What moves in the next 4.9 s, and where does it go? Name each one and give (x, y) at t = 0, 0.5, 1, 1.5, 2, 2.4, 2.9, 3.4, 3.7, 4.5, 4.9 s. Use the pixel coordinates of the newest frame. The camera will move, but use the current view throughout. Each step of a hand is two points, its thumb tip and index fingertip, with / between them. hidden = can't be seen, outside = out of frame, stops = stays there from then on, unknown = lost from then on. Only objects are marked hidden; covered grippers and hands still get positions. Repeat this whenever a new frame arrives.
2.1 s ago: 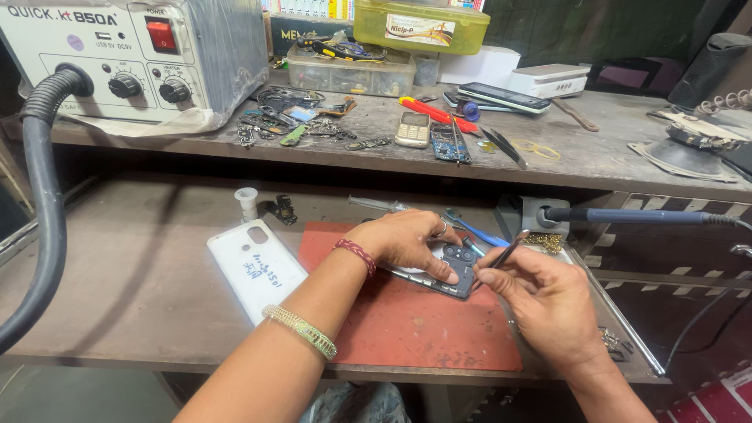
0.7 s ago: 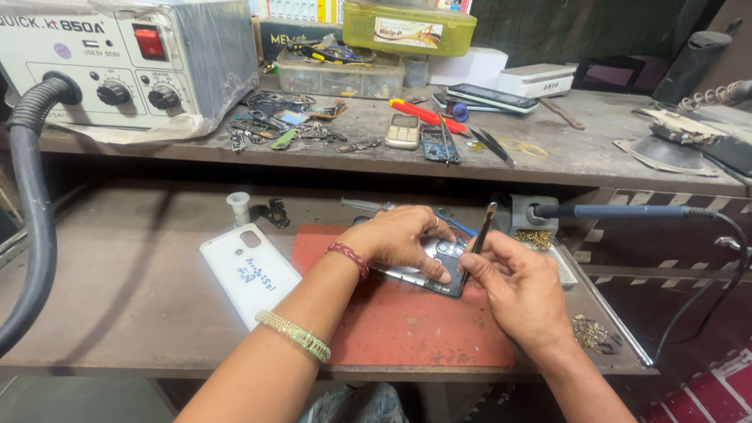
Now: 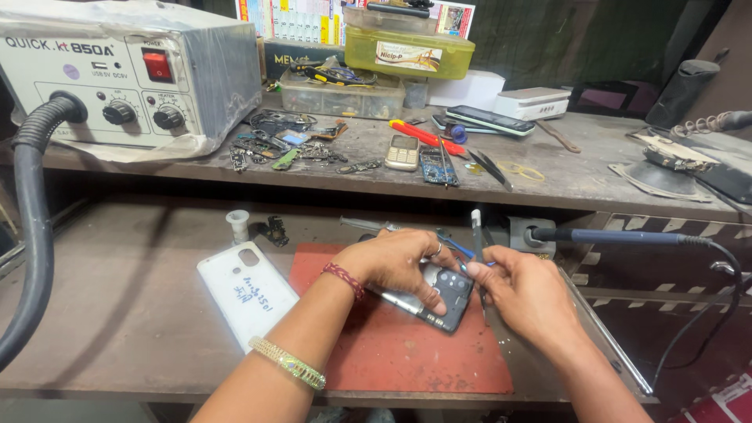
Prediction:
opened black smartphone: (414, 289) (407, 299) (402, 281) (411, 284) (401, 294) (397, 296) (398, 299) (386, 296) stops
black metal tweezers: (479, 253) (459, 282) (457, 293) (457, 293) hidden hidden hidden hidden hidden hidden hidden
teal and black precision screwdriver: (464, 269) (469, 273) (474, 278) (476, 244) (450, 269) (440, 285) (443, 289) (442, 288) (439, 297) (448, 294) (448, 296)
left hand: (435, 319)/(453, 272) (431, 319)/(448, 284) (431, 291)/(437, 257) (435, 301)/(446, 268) (425, 315)/(437, 296) (423, 315)/(438, 293) (422, 316)/(439, 293) (434, 233)/(466, 228) (450, 273)/(490, 248) (471, 287)/(476, 268) (451, 296)/(489, 263)
right hand: (470, 266)/(481, 279) (454, 277)/(459, 269) (484, 294)/(494, 281) (477, 251)/(469, 246) (452, 286)/(445, 278) (443, 300)/(433, 285) (445, 307)/(432, 289) (445, 307)/(434, 299) (448, 308)/(432, 291) (445, 318)/(439, 297) (451, 314)/(454, 307)

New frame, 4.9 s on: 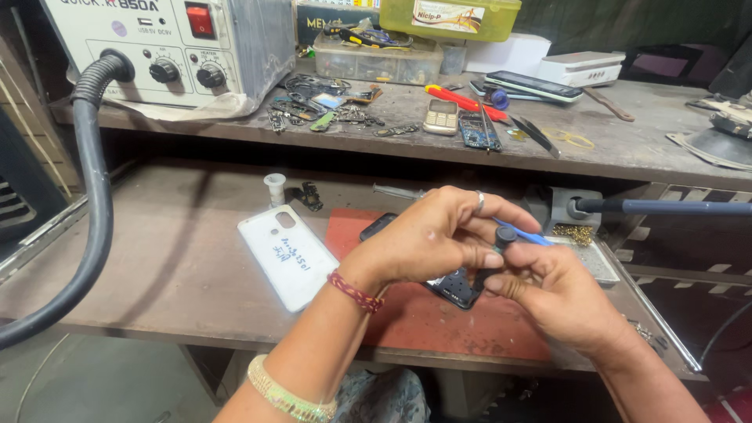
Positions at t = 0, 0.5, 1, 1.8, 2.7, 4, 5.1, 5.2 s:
teal and black precision screwdriver: (490, 263) (483, 258) (492, 258) (484, 254) (486, 255) (488, 255) (469, 256) (474, 253)
left hand: (493, 263)/(535, 231) (495, 269)/(490, 237) (496, 257)/(501, 247) (494, 252)/(511, 243) (492, 263)/(484, 254) (484, 258)/(503, 245) (475, 248)/(491, 228) (479, 257)/(501, 254)
right hand: (486, 284)/(489, 278) (465, 284)/(470, 273) (487, 276)/(470, 241) (475, 278)/(464, 244) (479, 280)/(464, 269) (482, 278)/(463, 244) (474, 278)/(456, 234) (474, 277)/(454, 239)

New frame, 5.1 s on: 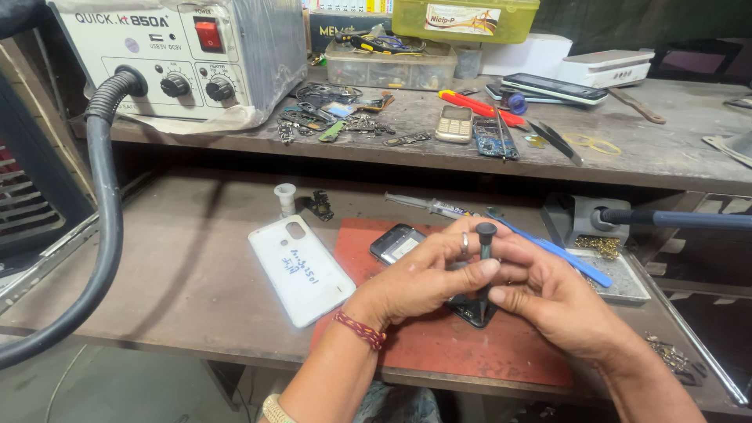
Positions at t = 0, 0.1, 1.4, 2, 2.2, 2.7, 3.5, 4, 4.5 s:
left hand: (489, 263)/(508, 241) (494, 272)/(519, 269) (496, 288)/(498, 273) (500, 266)/(508, 257) (496, 265)/(517, 258) (505, 286)/(479, 266) (498, 278)/(507, 276) (500, 283)/(462, 265) (496, 263)/(498, 243)
right hand: (490, 293)/(471, 246) (491, 291)/(469, 250) (493, 297)/(465, 278) (487, 294)/(468, 259) (493, 290)/(472, 246) (485, 302)/(464, 276) (497, 298)/(473, 247) (468, 296)/(455, 278) (494, 290)/(478, 260)

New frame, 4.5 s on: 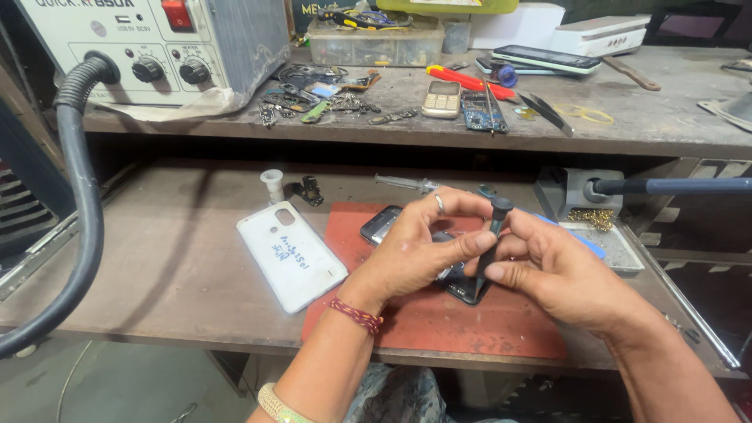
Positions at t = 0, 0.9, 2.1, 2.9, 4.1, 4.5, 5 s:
teal and black precision screwdriver: (489, 246) (478, 242) (476, 245) (471, 246) (472, 241) (479, 247) (479, 248)
left hand: (488, 239)/(490, 218) (503, 256)/(470, 234) (495, 255)/(477, 225) (491, 252)/(489, 240) (490, 257)/(461, 241) (498, 248)/(489, 235) (483, 237)/(504, 211)
right hand: (488, 268)/(471, 237) (472, 279)/(465, 267) (470, 279)/(469, 279) (477, 266)/(448, 249) (473, 284)/(466, 275) (469, 278)/(457, 265) (480, 269)/(453, 237)

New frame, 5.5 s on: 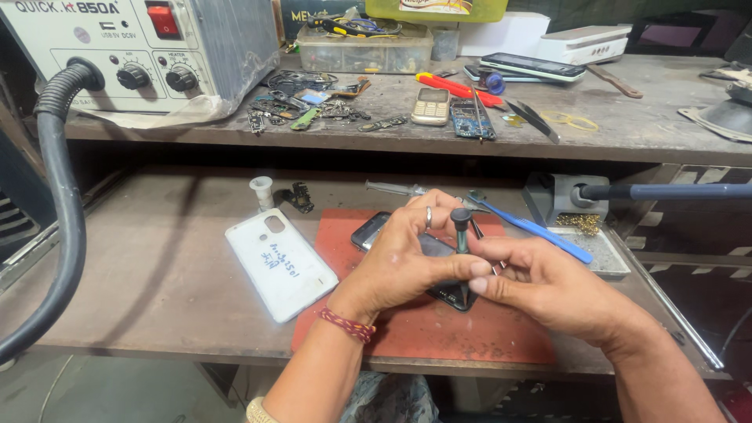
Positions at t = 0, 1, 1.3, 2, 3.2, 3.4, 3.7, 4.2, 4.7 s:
black metal tweezers: hidden hidden hidden (489, 255) (452, 246) (464, 236) (483, 229) (487, 235) (490, 246)
teal and black precision screwdriver: (463, 255) (485, 237) (490, 236) (498, 235) hidden hidden (467, 249) stops
left hand: (482, 273)/(469, 253) (464, 229)/(469, 225) (464, 281)/(477, 233) (459, 265)/(480, 252) (435, 243)/(449, 246) (454, 239)/(474, 205) (434, 239)/(445, 212) (448, 281)/(468, 254) (445, 278)/(464, 254)
right hand: (473, 284)/(451, 264) (484, 258)/(465, 239) (485, 260)/(477, 241) (498, 248)/(500, 224) (466, 274)/(469, 268) (463, 277)/(471, 278) (469, 282)/(466, 278) (476, 281)/(469, 270) (478, 290)/(465, 280)

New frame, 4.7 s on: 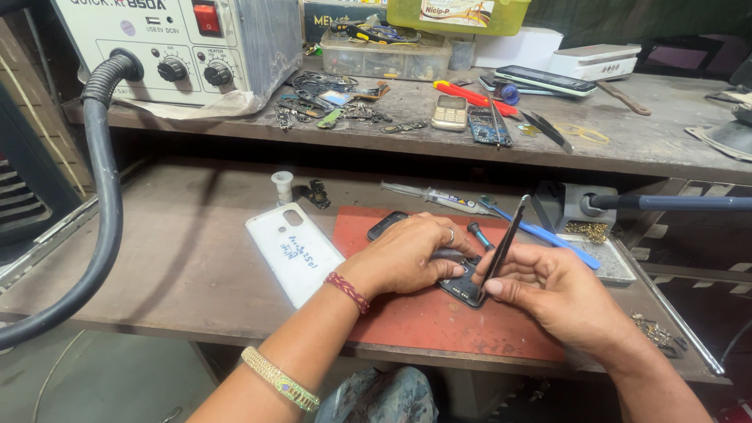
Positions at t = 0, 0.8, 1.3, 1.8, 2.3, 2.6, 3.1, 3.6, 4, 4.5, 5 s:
opened black smartphone: (431, 257) (432, 259) (432, 261) (433, 259) (435, 261) (435, 260) (435, 259) (434, 260) (440, 260) (444, 239) (440, 243)
black metal tweezers: (502, 247) (511, 256) (510, 264) (486, 244) (485, 244) (491, 240) (498, 236) (494, 238) (500, 235) (540, 207) hidden
left hand: (457, 276)/(476, 253) (457, 276)/(478, 255) (461, 278)/(480, 259) (460, 276)/(474, 257) (465, 279)/(473, 258) (462, 279)/(478, 257) (463, 278)/(479, 259) (465, 289)/(478, 261) (455, 302)/(489, 253) (461, 253)/(491, 228) (466, 246)/(495, 228)
right hand: (489, 288)/(477, 277) (494, 294)/(481, 281) (494, 300)/(482, 287) (482, 289)/(468, 271) (479, 290)/(468, 272) (482, 284)/(474, 275) (485, 278)/(479, 270) (486, 282)/(476, 273) (487, 278)/(479, 268) (518, 246)/(514, 231) (499, 265)/(499, 248)

